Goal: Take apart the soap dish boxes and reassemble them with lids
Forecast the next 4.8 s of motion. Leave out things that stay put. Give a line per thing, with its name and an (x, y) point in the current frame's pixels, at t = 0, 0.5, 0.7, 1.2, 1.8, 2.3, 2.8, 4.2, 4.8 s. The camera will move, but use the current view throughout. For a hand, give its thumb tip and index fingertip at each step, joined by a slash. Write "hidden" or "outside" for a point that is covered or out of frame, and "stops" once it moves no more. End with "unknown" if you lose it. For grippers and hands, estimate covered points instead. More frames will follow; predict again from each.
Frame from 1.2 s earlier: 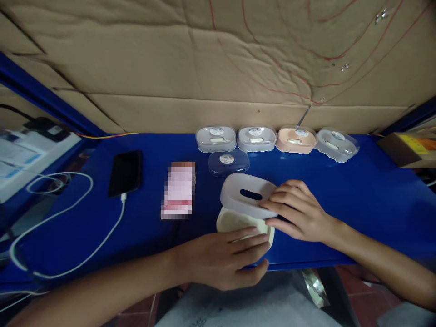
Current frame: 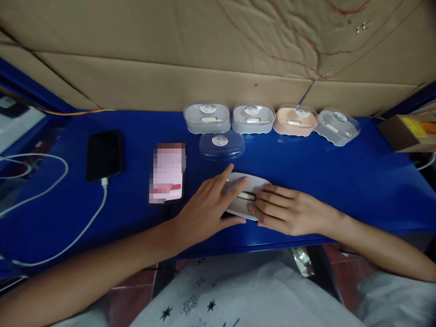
gray slotted soap dish tray: (247, 196) (244, 198) (241, 193) (254, 224) (247, 198) (253, 204) (249, 194) (245, 193) (264, 160)
clear lid with round sticker: (222, 144) (222, 144) (222, 144) (222, 144) (247, 156) (267, 163) (252, 187) (248, 185) (267, 154)
cream soap dish base: (247, 196) (243, 197) (239, 193) (253, 223) (248, 197) (252, 203) (248, 192) (245, 190) (263, 182)
left hand: (244, 220)/(247, 181) (248, 219)/(242, 175) (244, 215)/(237, 175) (244, 225)/(248, 193) (236, 187)/(240, 187) (235, 181)/(244, 187) (226, 170)/(243, 178) (224, 170)/(237, 178) (243, 201)/(233, 171)
right hand: (258, 221)/(253, 211) (256, 220)/(252, 212) (258, 212)/(248, 206) (251, 179)/(242, 149) (271, 176)/(274, 161) (267, 181)/(266, 151) (264, 214)/(253, 177) (261, 215)/(256, 178) (281, 180)/(272, 161)

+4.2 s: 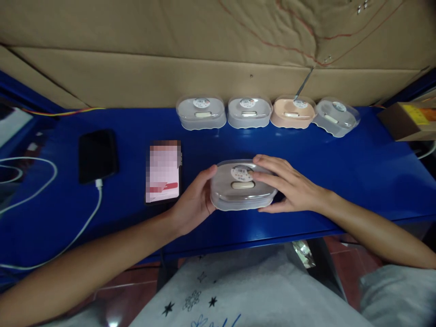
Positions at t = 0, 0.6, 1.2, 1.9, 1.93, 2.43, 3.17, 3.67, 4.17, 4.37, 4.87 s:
gray slotted soap dish tray: (243, 189) (261, 153) (255, 163) (250, 203) (250, 198) (234, 97) (252, 154) (347, 155) (372, 130) (365, 122) (351, 116)
clear lid with round sticker: (243, 181) (261, 148) (254, 158) (251, 186) (250, 182) (233, 82) (252, 146) (352, 147) (377, 122) (370, 114) (354, 108)
cream soap dish base: (243, 185) (261, 177) (253, 185) hidden hidden hidden hidden hidden hidden hidden hidden
left hand: (220, 166)/(234, 174) (240, 197)/(230, 167) (243, 195)/(237, 179) (241, 203)/(234, 166) (241, 199)/(230, 161) (240, 194)/(241, 185) (241, 196)/(244, 200) (240, 198)/(244, 204) (240, 202)/(246, 206) stops
right hand: (260, 210)/(253, 173) (279, 174)/(270, 155) (268, 201)/(259, 159) (275, 210)/(254, 169) (274, 205)/(255, 165) (243, 118)/(243, 76) (265, 174)/(259, 147) (353, 169)/(362, 148) (375, 138)/(385, 127) (365, 130)/(374, 114) (360, 117)/(362, 105)

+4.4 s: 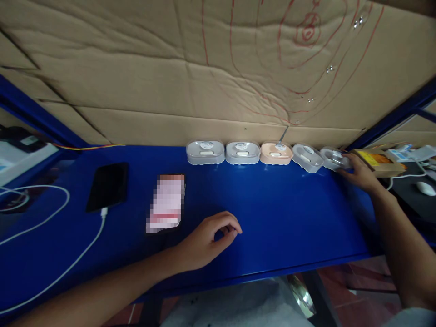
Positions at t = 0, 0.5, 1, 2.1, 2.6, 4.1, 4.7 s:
gray slotted soap dish tray: (307, 161) (307, 161) (271, 185) (219, 195) (208, 198) (228, 217) (233, 229)
clear lid with round sticker: (308, 155) (308, 155) (271, 180) (219, 189) (208, 192) (215, 186) (213, 175)
cream soap dish base: hidden hidden hidden hidden hidden (227, 215) (231, 229)
gray slotted soap dish tray: (334, 162) (322, 157) (321, 158) (321, 158) (312, 155) (275, 158) (275, 158)
clear lid with round sticker: (336, 156) (323, 152) (322, 153) (322, 153) (313, 150) (276, 154) (276, 154)
peach slotted soap dish tray: (275, 155) (275, 155) (275, 155) (262, 190) (269, 186) stops
clear lid with round sticker: (276, 150) (276, 150) (276, 150) (263, 185) (270, 181) stops
left hand: (236, 231)/(242, 236) (237, 233)/(242, 238) (233, 233)/(243, 230) (225, 214)/(233, 198) (225, 216)/(234, 201) (220, 196)/(218, 181) (235, 234)/(239, 203)
right hand: (336, 167)/(339, 156) (328, 158)/(328, 149) (286, 194)/(280, 183) (280, 202)/(266, 192) (301, 158)/(309, 148) (247, 244)/(235, 228) (246, 249)/(240, 250)

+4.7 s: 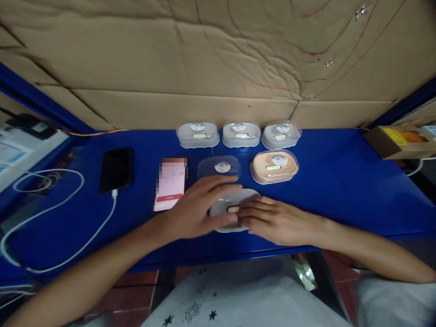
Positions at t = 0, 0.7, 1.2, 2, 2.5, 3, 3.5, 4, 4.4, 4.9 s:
gray slotted soap dish tray: (234, 210) (226, 181) (221, 182) stops
cream soap dish base: (234, 210) (233, 217) (225, 221) stops
peach slotted soap dish tray: (274, 168) (274, 168) (274, 168) (274, 168) (274, 168) (276, 181) (282, 183) (272, 173) (271, 179) (268, 178)
clear lid with round sticker: (275, 163) (275, 163) (275, 163) (278, 158) (265, 153) (261, 155) stops
cream soap dish base: hidden hidden hidden (277, 181) (277, 181) (277, 181) (277, 181) (277, 181) (279, 216) (279, 216)
left hand: (237, 215)/(242, 185) (229, 195)/(231, 182) (226, 200)/(235, 187) (235, 211)/(240, 201) (235, 212)/(238, 204) (235, 212)/(237, 204) stops
right hand: (249, 229)/(242, 229) (246, 236)/(243, 225) (243, 253)/(234, 231) (288, 169)/(281, 152) (269, 160)/(267, 154) (273, 196)/(270, 183) (289, 200)/(274, 186) (269, 192)/(264, 177) (270, 194)/(261, 186) (268, 194)/(258, 191)

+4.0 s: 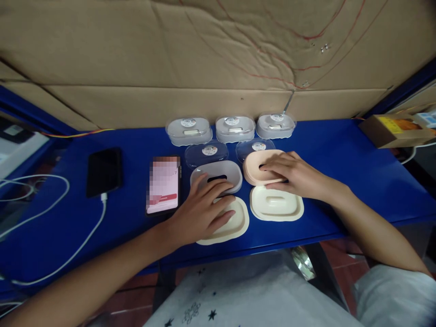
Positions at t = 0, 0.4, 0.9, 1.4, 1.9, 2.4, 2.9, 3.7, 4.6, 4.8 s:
gray slotted soap dish tray: (216, 179) (216, 179) (216, 179) (216, 179) (216, 179) (214, 179) (222, 182) (230, 205) (226, 205) (225, 203)
cream soap dish base: (222, 221) (222, 221) (222, 221) (222, 221) (222, 221) (222, 221) (223, 216) (226, 225) (226, 205) (226, 203)
cream soap dish base: (277, 203) (276, 211) (276, 211) (277, 214) (286, 222) (289, 215) stops
left hand: (231, 209)/(233, 202) (230, 211)/(234, 204) (231, 211)/(234, 204) (230, 211)/(234, 205) (230, 211)/(234, 205) (221, 194)/(222, 174) (224, 192)/(220, 186) (235, 229)/(244, 197) (233, 222)/(236, 191) (227, 203)/(231, 188)
right hand: (265, 187)/(260, 172) (266, 190)/(256, 181) (264, 190)/(254, 187) (263, 202)/(252, 200) (269, 214)/(266, 224) (254, 233)/(241, 223) (251, 222)/(243, 218) (249, 221)/(237, 211) (251, 214)/(233, 214) (250, 212)/(233, 212)

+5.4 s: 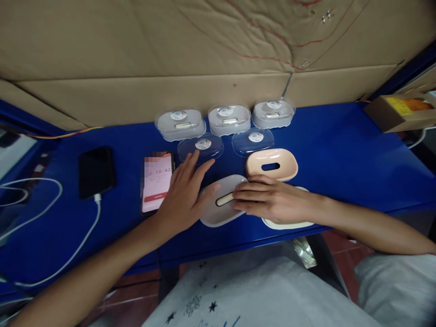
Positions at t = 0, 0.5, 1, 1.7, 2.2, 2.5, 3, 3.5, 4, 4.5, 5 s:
gray slotted soap dish tray: (224, 200) (227, 204) (225, 200) (227, 201) (228, 193) (227, 190) (227, 189) (227, 187) (227, 185) (204, 160) (200, 149)
clear lid with round sticker: (200, 149) (201, 173) (216, 170) (227, 195) (228, 189) (227, 185) (227, 184) (227, 183) (227, 181) (204, 154) (200, 143)
left hand: (215, 184)/(213, 162) (216, 184)/(213, 164) (219, 188)/(216, 159) (232, 215)/(233, 187) (235, 214)/(238, 183) (235, 216)/(231, 172) (230, 209)/(230, 170) (230, 207)/(224, 166) (226, 203)/(225, 166) (205, 180)/(213, 170) (226, 216)/(248, 212)
right hand: (248, 210)/(233, 207) (251, 217)/(236, 214) (249, 215)/(242, 201) (252, 201)/(235, 196) (252, 197)/(237, 190) (252, 193)/(235, 186) (255, 191)/(231, 187) (259, 187)/(231, 187) (254, 193)/(231, 183) (262, 172)/(257, 170) (263, 178)/(268, 171)

